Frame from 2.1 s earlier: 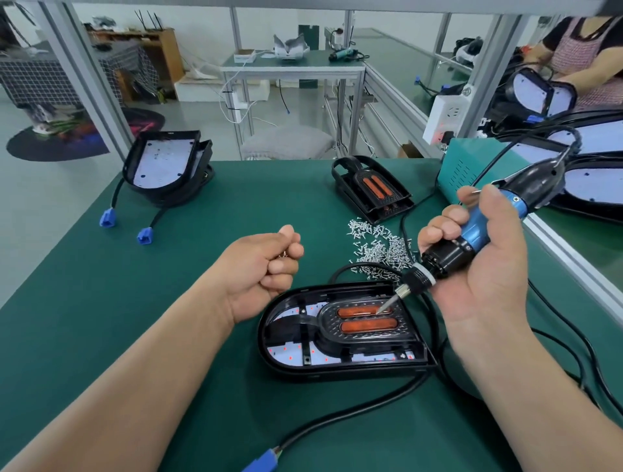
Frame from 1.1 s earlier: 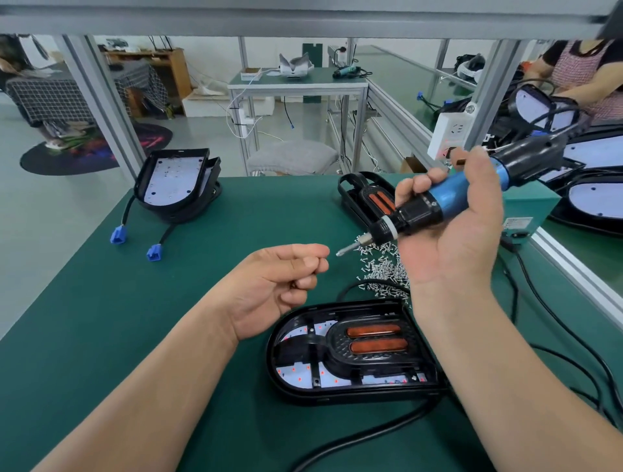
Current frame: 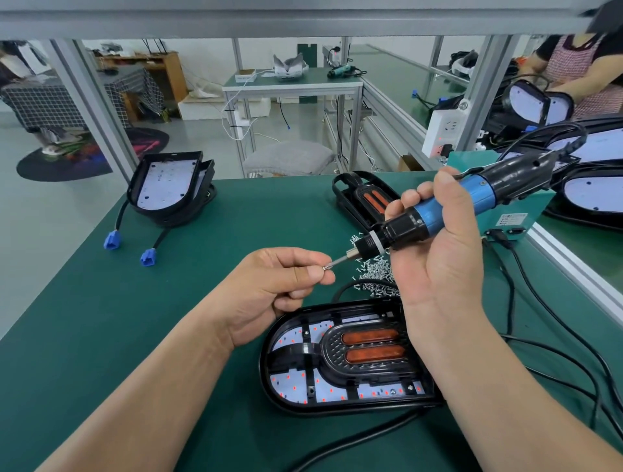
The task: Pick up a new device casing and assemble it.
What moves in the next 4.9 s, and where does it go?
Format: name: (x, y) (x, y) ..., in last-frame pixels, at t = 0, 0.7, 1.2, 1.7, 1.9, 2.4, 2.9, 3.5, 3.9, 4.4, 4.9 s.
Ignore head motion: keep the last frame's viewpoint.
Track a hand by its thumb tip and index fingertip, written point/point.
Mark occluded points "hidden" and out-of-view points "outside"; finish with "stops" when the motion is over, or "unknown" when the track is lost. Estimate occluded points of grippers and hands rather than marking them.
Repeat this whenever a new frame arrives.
blue and black electric screwdriver: (443, 209) (441, 213) (441, 215) (386, 224) (387, 224) (377, 234) (362, 244) (399, 221) (471, 213) (449, 253) (455, 265)
black lamp assembly with orange strips and cable: (346, 357) (346, 357) (346, 357) (338, 365) (336, 365) (335, 368) (337, 377) (342, 369) (348, 362) (350, 363) (341, 327)
small silver screw: (326, 268) (327, 273) (326, 282) (319, 381) (317, 385) (314, 391) (311, 401) (311, 395) (311, 395) (311, 395) hidden
left hand: (320, 279)/(328, 268) (322, 280)/(317, 270) (305, 265)/(311, 276) (319, 305)/(305, 320) (320, 305)/(308, 317) (323, 308)/(291, 321) (305, 315)/(278, 313) (323, 309)/(314, 321) (335, 321)/(300, 334) (333, 322)/(292, 330) (319, 294)/(283, 310)
right hand: (427, 179)/(438, 174) (427, 180)/(430, 184) (431, 177)/(432, 182) (335, 238)/(334, 215) (335, 242)/(330, 217) (328, 255)/(317, 227) (313, 280)/(308, 254) (391, 203)/(345, 196) (489, 163)/(442, 193) (439, 225)/(435, 242) (443, 257)/(468, 268)

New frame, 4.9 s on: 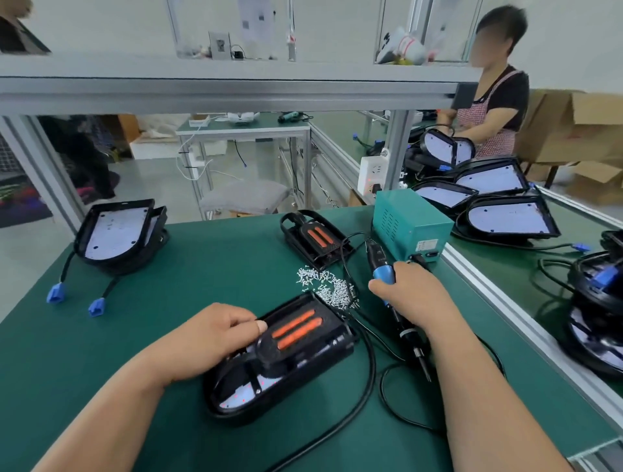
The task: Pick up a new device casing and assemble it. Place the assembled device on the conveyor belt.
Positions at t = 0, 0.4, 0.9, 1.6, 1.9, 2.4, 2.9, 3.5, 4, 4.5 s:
black lamp assembly with orange strips and cable: (280, 352) (268, 323) (269, 310) (291, 283) (296, 281) (416, 260) outside outside outside hidden
left hand: (266, 326)/(232, 344) (256, 307)/(248, 331) (252, 294)/(261, 320) (262, 278)/(289, 290) (268, 282)/(257, 314) (259, 303)/(266, 306) (263, 300)/(272, 309) (258, 297)/(265, 308) (258, 293)/(267, 306) unknown
right hand: (374, 282)/(394, 289) (382, 291)/(387, 282) (337, 401)/(353, 389) (339, 275)/(339, 258) (314, 279)/(302, 253) (449, 262)/(432, 251) outside outside outside unknown

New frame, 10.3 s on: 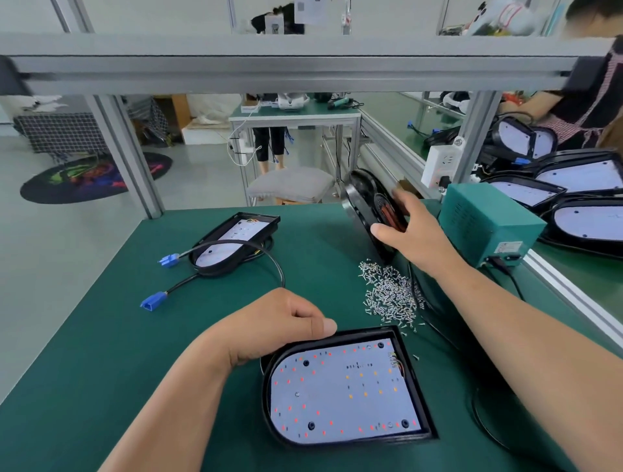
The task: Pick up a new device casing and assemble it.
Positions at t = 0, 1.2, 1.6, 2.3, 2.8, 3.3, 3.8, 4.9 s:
blue and black electric screwdriver: (467, 286) (467, 286) (467, 286) (467, 286) (467, 286) (467, 286) (466, 298) (490, 259)
black cover frame with orange strips: (378, 209) (320, 242) (326, 245) (356, 292) (348, 389) (348, 391) (354, 393) (354, 393)
black cover frame with orange strips: (362, 220) (311, 257) (337, 264) stops
left hand: (336, 329)/(308, 346) (337, 328)/(312, 345) (338, 328)/(307, 345) (326, 331)/(324, 338) (325, 330)/(324, 346) (327, 332)/(323, 350) (335, 339)/(325, 349) (330, 306)/(343, 311)
right hand: (371, 228)/(388, 194) (318, 268)/(323, 223) (318, 264)/(327, 244) (381, 341)/(360, 269) (374, 427)/(340, 354) (373, 408)/(344, 367) (429, 295)/(420, 283) (485, 238)/(476, 244)

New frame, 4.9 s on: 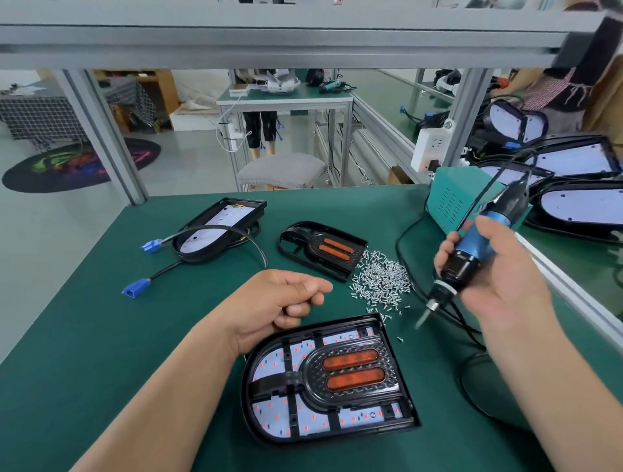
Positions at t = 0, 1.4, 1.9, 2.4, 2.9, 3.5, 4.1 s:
blue and black electric screwdriver: (477, 243) (430, 236) (431, 239) (426, 237) (424, 244) (472, 232) (449, 227)
small silver screw: hidden (327, 289) (328, 290) (328, 287) (327, 285) (367, 311) (365, 330)
left hand: (315, 291)/(329, 296) (323, 296)/(328, 290) (325, 298)/(331, 291) (323, 296)/(326, 288) (323, 292)/(328, 283) (335, 322)/(328, 329) (334, 325)/(328, 330)
right hand: (470, 220)/(461, 227) (416, 210)/(425, 210) (417, 215)/(427, 211) (412, 210)/(421, 214) (426, 212)/(418, 219) (466, 194)/(461, 195) (427, 206)/(425, 197)

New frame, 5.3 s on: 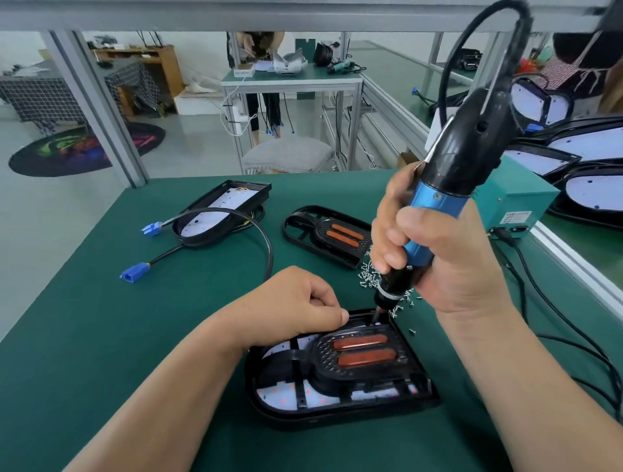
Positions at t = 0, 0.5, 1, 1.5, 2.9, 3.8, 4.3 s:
blue and black electric screwdriver: (433, 209) (477, 225) (450, 229) (449, 223) (424, 214) (417, 214) (374, 222)
small silver screw: hidden hidden (306, 273) hidden (327, 275) (315, 302) (294, 342)
left hand: (346, 314)/(330, 323) (305, 268)/(319, 265) (314, 251)/(320, 265) (316, 272)/(333, 269) (321, 283)/(328, 274) (304, 300)/(299, 321) (305, 314)/(297, 328)
right hand: (393, 218)/(390, 192) (472, 190)/(471, 188) (445, 197)/(442, 194) (444, 189)/(445, 189) (420, 178)/(419, 193) (404, 181)/(404, 187) (346, 201)/(347, 189)

